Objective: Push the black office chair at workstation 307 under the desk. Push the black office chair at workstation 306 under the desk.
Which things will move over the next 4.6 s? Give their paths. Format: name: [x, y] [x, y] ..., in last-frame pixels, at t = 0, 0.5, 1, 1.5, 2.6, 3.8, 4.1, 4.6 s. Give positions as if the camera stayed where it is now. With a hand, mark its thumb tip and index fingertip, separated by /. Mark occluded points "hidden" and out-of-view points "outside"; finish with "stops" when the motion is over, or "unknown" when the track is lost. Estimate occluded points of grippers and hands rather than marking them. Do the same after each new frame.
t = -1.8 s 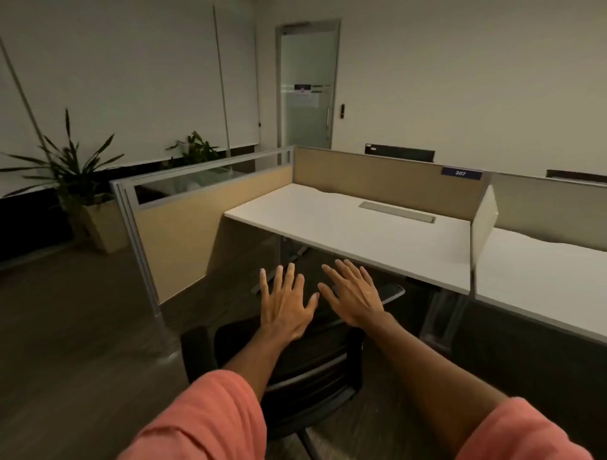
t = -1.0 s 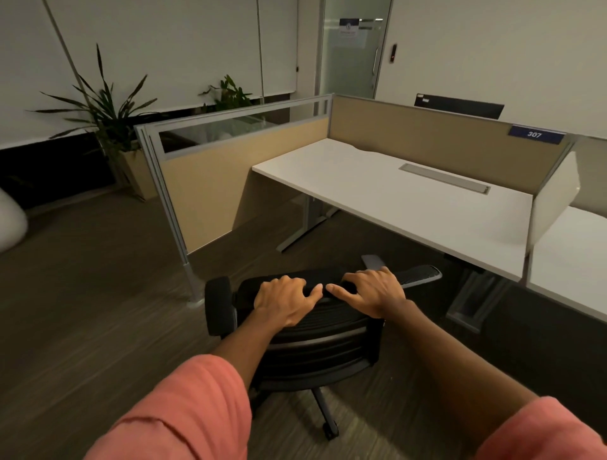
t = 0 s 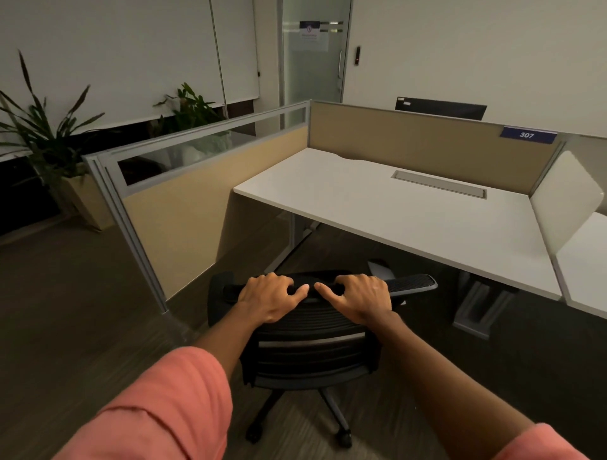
black mesh office chair: [309, 343] [294, 303] [294, 271] [299, 259] [310, 266] stops
left hand: [307, 285]/[289, 289] [286, 244]/[275, 250] [286, 214]/[276, 222] [290, 197]/[278, 207] [305, 194]/[293, 184] outside unknown
right hand: [316, 283]/[336, 290] [296, 240]/[315, 253] [295, 211]/[311, 222] [297, 193]/[312, 205] [316, 199]/[329, 191] outside unknown

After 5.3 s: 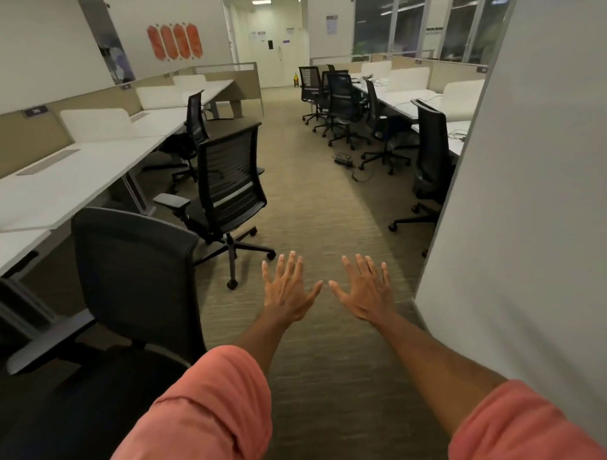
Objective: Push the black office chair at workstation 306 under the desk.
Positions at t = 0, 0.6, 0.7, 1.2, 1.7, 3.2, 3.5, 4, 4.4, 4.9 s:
black mesh office chair: [128, 337] [128, 337] [128, 337] [128, 337] [128, 337] [171, 335] [181, 346] [175, 361] [143, 373] [70, 393]
left hand: [321, 276]/[298, 252] [299, 200]/[278, 184] [285, 191]/[264, 176] [190, 178]/[163, 166] [141, 203]/[104, 201] [158, 236]/[130, 255] [176, 247]/[147, 285] [158, 271]/[132, 318] [114, 292]/[86, 339] [28, 308]/outside
right hand: [331, 278]/[346, 252] [302, 200]/[309, 185] [288, 192]/[293, 178] [201, 173]/[201, 163] [138, 197]/[125, 189] [131, 236]/[127, 246] [146, 254]/[152, 261] [125, 280]/[131, 289] [81, 294]/[95, 299] outside/[9, 322]

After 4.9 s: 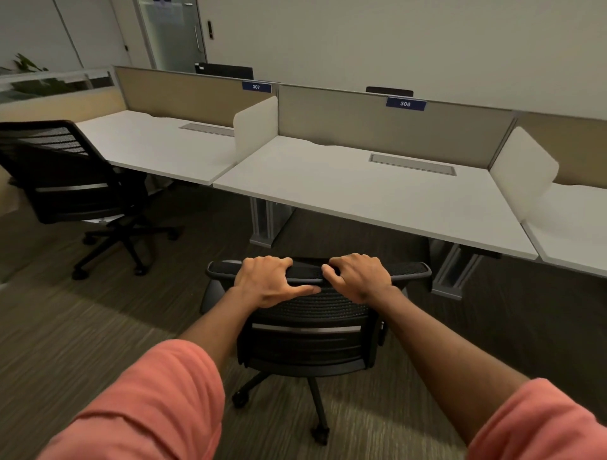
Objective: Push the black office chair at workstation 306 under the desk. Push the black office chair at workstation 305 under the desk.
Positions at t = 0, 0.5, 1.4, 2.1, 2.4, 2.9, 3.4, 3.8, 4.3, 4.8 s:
black mesh office chair: [306, 330] [287, 262] [272, 218] [277, 216] [278, 218] [283, 229] stops
left hand: [320, 289]/[289, 276] [298, 228]/[275, 225] [292, 188]/[268, 189] [299, 182]/[275, 184] [298, 182]/[275, 185] [313, 184]/[303, 170] [439, 264]/[434, 238] outside outside unknown
right hand: [323, 263]/[335, 276] [303, 212]/[315, 226] [300, 176]/[303, 186] [305, 169]/[308, 180] [304, 170]/[308, 181] [325, 183]/[334, 173] [455, 273]/[476, 263] outside outside unknown

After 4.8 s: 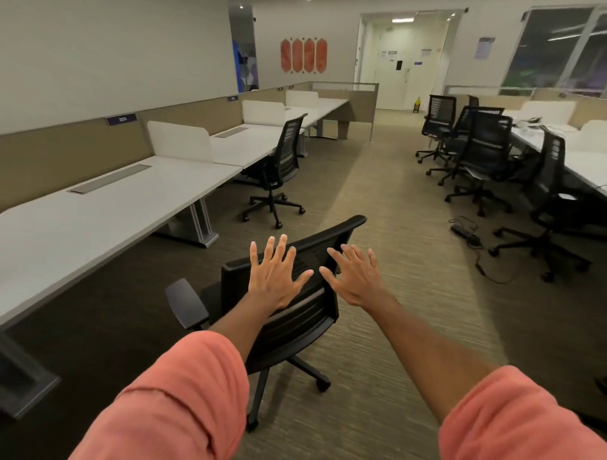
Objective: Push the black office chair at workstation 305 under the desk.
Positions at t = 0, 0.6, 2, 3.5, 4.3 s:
black mesh office chair: [283, 313] [284, 312] [254, 269] [223, 239] [195, 231]
left hand: [310, 269]/[291, 245] [302, 245]/[263, 252] [261, 206]/[239, 224] [220, 185]/[205, 205] [191, 182]/[174, 205]
right hand: [323, 267]/[331, 247] [304, 241]/[303, 238] [261, 202]/[266, 208] [218, 183]/[215, 191] [186, 180]/[182, 190]

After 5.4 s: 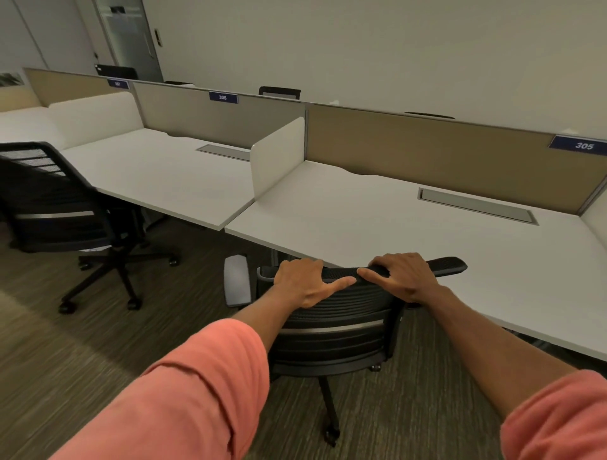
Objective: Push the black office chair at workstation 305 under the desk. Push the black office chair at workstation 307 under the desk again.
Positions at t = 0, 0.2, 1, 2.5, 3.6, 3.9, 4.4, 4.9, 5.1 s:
black mesh office chair: [332, 329] [324, 334] [244, 317] hidden hidden hidden hidden hidden hidden
left hand: [354, 278]/[319, 277] [338, 271]/[314, 255] [15, 297]/[1, 266] outside outside outside outside outside outside
right hand: [363, 267]/[369, 269] [338, 264]/[350, 256] [28, 291]/[60, 254] outside outside outside outside outside outside

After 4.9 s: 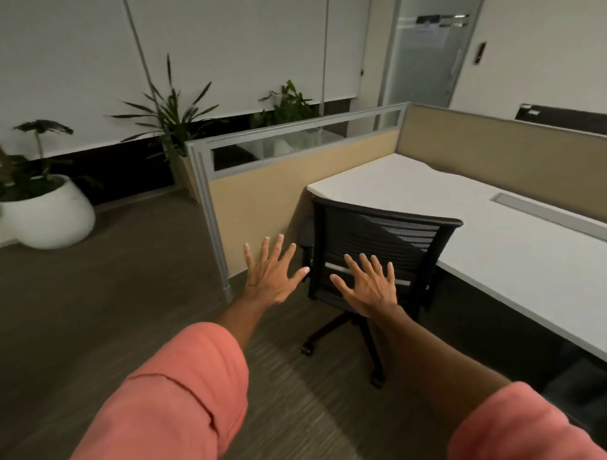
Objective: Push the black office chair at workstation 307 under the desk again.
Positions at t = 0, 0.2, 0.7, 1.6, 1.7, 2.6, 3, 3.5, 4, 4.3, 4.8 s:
black mesh office chair: [368, 275] [368, 275] [368, 275] [366, 280] [365, 283] [351, 314] [346, 329] [351, 328] [372, 319] [391, 312] [413, 301]
left hand: [308, 263]/[294, 237] [331, 234]/[321, 212] [368, 205]/[363, 192] [374, 218]/[360, 220] [372, 221]/[358, 222] [344, 250]/[335, 250] [333, 259]/[328, 258] [340, 252]/[330, 255] [370, 240]/[359, 244] [398, 235]/[379, 240] [429, 226]/[406, 230]
right hand: [335, 274]/[350, 252] [352, 246]/[369, 230] [382, 206]/[398, 197] [387, 217]/[400, 232] [387, 220]/[399, 233] [359, 251]/[378, 264] [346, 264]/[368, 280] [352, 257]/[371, 276] [381, 245]/[397, 267] [410, 238]/[424, 261] [442, 228]/[454, 251]

